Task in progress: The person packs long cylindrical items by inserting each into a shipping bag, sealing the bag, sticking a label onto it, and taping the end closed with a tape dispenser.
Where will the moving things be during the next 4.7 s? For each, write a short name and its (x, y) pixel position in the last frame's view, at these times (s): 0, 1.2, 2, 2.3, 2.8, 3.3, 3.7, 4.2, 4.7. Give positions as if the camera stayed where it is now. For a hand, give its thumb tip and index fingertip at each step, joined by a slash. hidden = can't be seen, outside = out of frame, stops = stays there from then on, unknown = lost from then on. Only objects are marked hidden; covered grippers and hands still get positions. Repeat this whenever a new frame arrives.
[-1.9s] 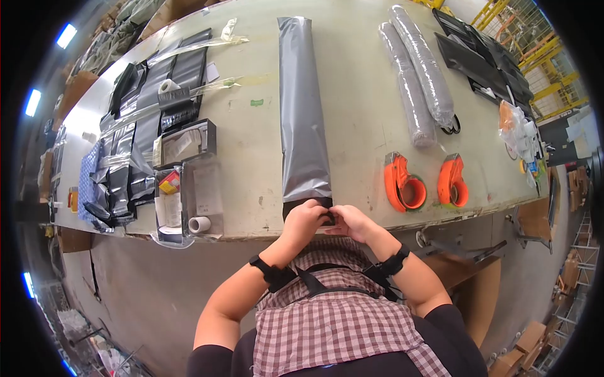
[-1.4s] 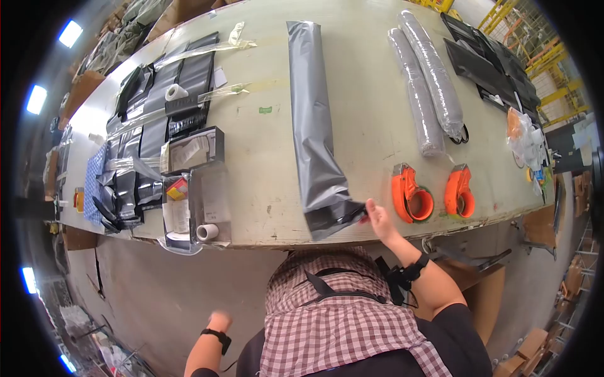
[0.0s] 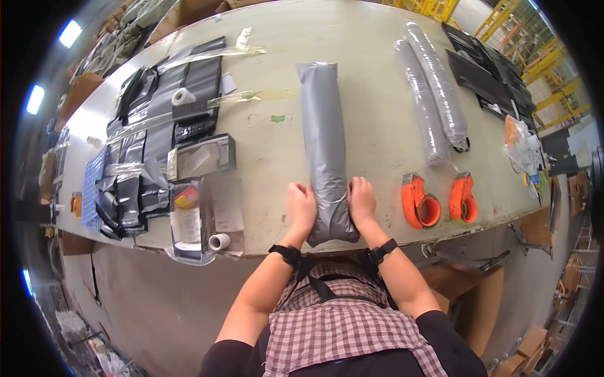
gray plastic shipping bag: (325, 146) (317, 171) (320, 172) (320, 172) (320, 172) (320, 172) (320, 172) (320, 172) (324, 160)
white shipping label: (227, 205) (230, 202) (313, 196) (314, 199) (306, 217) (281, 233) (284, 219) (337, 156) (322, 153)
left hand: (307, 186)/(303, 187) (234, 200)/(227, 202) (302, 237)/(304, 235) (305, 238)/(305, 237) (308, 242)/(305, 243) (293, 261)/(294, 260) (291, 256)/(289, 254) (223, 342)/(220, 342) (339, 169)/(336, 134)
right hand: (349, 185)/(355, 185) (313, 231)/(308, 230) (331, 182)/(327, 178) (332, 186)/(329, 179) (318, 237)/(319, 238) (297, 269)/(292, 253) (302, 255)/(300, 250) (358, 172)/(343, 161) (380, 206)/(379, 202)

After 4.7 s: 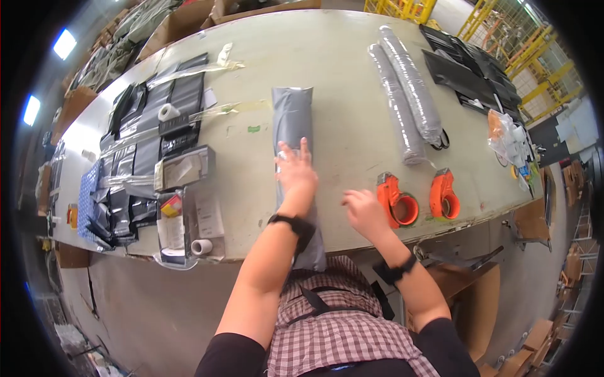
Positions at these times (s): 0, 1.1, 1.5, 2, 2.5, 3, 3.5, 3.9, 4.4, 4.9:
gray plastic shipping bag: (295, 165) (286, 213) (313, 212) (249, 206) (303, 206) (311, 174) (322, 89) outside outside hidden
white shipping label: (293, 158) (285, 205) (264, 203) (236, 202) hidden hidden hidden hidden hidden hidden
orange tape dispenser: (396, 202) (359, 277) (325, 284) (259, 279) (318, 274) (392, 194) stops
plastic-wrapped gray roll: (414, 82) (414, 82) (414, 82) (414, 82) (414, 82) (414, 82) (414, 82) (408, 75) (321, 151) (339, 156)
gray plastic shipping bag: hidden hidden hidden hidden hidden hidden hidden hidden (144, 145) (143, 159)
left hand: (310, 173)/(305, 140) (225, 268)/(226, 267) (304, 294)/(278, 272) (242, 291)/(216, 274) (277, 291)/(273, 284) (302, 253)/(310, 247) (276, 241)/(281, 227) (273, 219)/(280, 218) (145, 191)/(147, 184) (145, 202)/(144, 192)
right hand: (350, 206)/(349, 202) (369, 286)/(372, 282) (318, 290)/(336, 283) (261, 280)/(278, 276) (319, 273)/(338, 270) (362, 230)/(381, 208) (362, 129)/(368, 97) (408, 102)/(425, 77) (335, 204)/(338, 164) (344, 208)/(349, 173)

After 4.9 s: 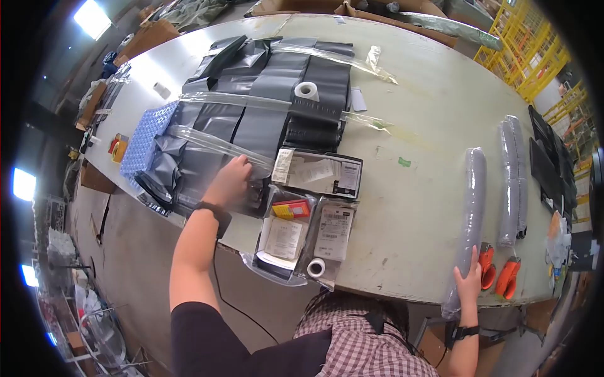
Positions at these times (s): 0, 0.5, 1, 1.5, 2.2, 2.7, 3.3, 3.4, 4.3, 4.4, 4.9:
plastic-wrapped gray roll: (470, 226) (477, 223) (477, 223) (477, 223) (468, 266) (446, 294) (463, 263) (457, 259) hidden hidden hidden
gray plastic shipping bag: (260, 132) (253, 142) (312, 303) (449, 201) (449, 181) (453, 173) (451, 143) (449, 137) (442, 214) (446, 195) (446, 189)
left hand: (244, 184)/(247, 173) (219, 198)/(219, 192) outside (411, 284)/(419, 273) (421, 234)/(432, 228) (430, 225)/(433, 221) (432, 204)/(429, 206) (425, 205)/(419, 204) (393, 307)/(390, 305) (405, 271)/(402, 271) (372, 243)/(366, 241)
right hand: (458, 273)/(477, 247) (416, 275)/(414, 261) (285, 230)/(273, 210) (468, 184)/(483, 166) (460, 304)/(480, 278) (444, 355)/(455, 337) (462, 303)/(473, 273) (454, 300)/(468, 269) (424, 313)/(420, 308) (439, 276)/(437, 276) (425, 293)/(422, 285)

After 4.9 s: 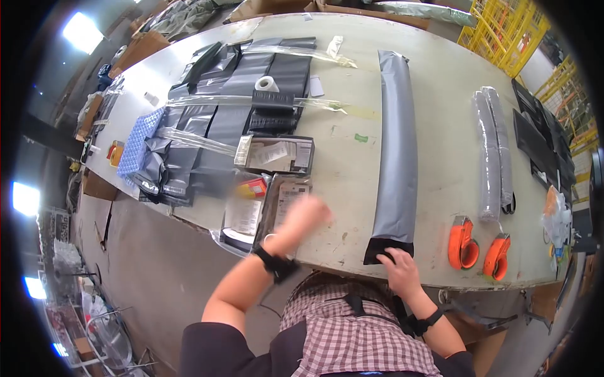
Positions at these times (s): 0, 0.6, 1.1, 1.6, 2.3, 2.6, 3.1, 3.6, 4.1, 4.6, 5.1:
gray plastic shipping bag: (397, 156) (404, 164) (419, 169) (431, 177) (416, 174) (422, 174) (417, 187) (406, 182) (395, 209) (395, 212) (414, 208)
white shipping label: (292, 200) (292, 200) (292, 200) (292, 200) (292, 200) (292, 200) (292, 200) (292, 200) (294, 203) (294, 207) (365, 234)
left hand: (326, 216)/(322, 214) (285, 155)/(287, 152) (374, 247)/(366, 244) (375, 243)/(380, 250) (407, 179)/(416, 163) (400, 201)/(418, 187) (379, 239)/(368, 231) (377, 218)/(373, 202) (305, 208)/(288, 206) (295, 207)/(287, 207) (356, 225)/(367, 235)
right hand: (389, 269)/(384, 260) (378, 269)/(376, 260) (398, 243)/(391, 243) (382, 253)/(385, 252) (436, 267)/(432, 251) (408, 251)/(400, 243) (407, 217)/(409, 214) (402, 207)/(414, 190) (366, 248)/(383, 219) (378, 249)/(383, 227) (368, 238)/(363, 229)

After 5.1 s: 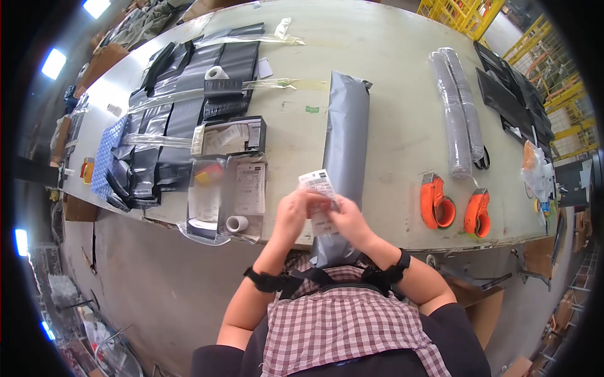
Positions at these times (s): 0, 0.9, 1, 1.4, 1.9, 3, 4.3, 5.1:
orange tape dispenser: (436, 204) (436, 204) (436, 204) (436, 204) (436, 204) (408, 227) (323, 267) (378, 274)
gray plastic shipping bag: (345, 160) (345, 160) (345, 160) (345, 160) (345, 160) (372, 224) (307, 199) (339, 215)
white shipping label: (319, 200) (341, 185) (336, 187) (329, 202) (405, 133) (366, 215) (296, 166) hidden
left hand: (307, 191)/(322, 201) (326, 224)/(327, 223) (328, 224)/(328, 225) (329, 227)/(327, 230) (230, 309)/(228, 310) (356, 243)/(330, 205) (290, 252)/(293, 255) (308, 283)/(305, 268)
right hand: (323, 204)/(319, 197) (339, 191)/(334, 188) (336, 196)/(338, 183) (334, 229)/(334, 220) (396, 159)/(392, 142) (407, 257)/(418, 249) (327, 274)/(337, 276) (380, 274)/(389, 275)

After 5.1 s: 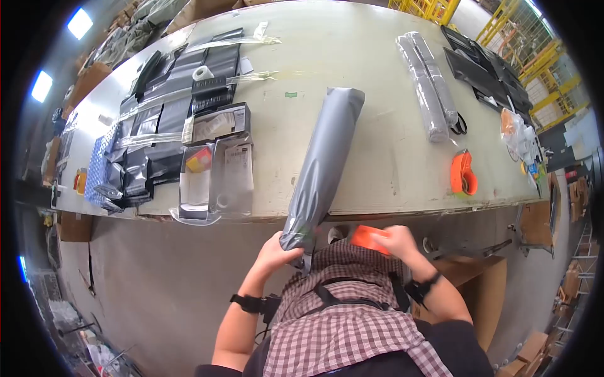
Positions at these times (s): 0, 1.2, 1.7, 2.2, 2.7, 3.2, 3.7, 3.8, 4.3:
orange tape dispenser: (372, 239) (413, 168) stops
gray plastic shipping bag: (322, 172) outside hidden hidden hidden hidden hidden hidden hidden
plastic-wrapped gray roll: (424, 88) (423, 66) (366, 86) (363, 132) (364, 117) (358, 118) (347, 111) stops
gray plastic shipping bag: hidden hidden (174, 112) (174, 112) (173, 123) (173, 122) (133, 174) (162, 194) (312, 104)
left hand: (301, 251)/(297, 239) (327, 187)/(329, 184) (180, 127)/(184, 127) (168, 160)/(167, 148) (168, 156)/(168, 150) (166, 152)/(165, 150) (145, 274)/(143, 264) (162, 310)/(155, 291) (304, 181)/(308, 174)
right hand: (373, 237)/(383, 240) (391, 43)/(407, 28) (352, 92)/(360, 77) (365, 185)/(366, 148) (366, 161)/(370, 125) (366, 162)/(367, 128) (189, 149)/(173, 194) (162, 150)/(159, 175) (322, 77)/(341, 67)

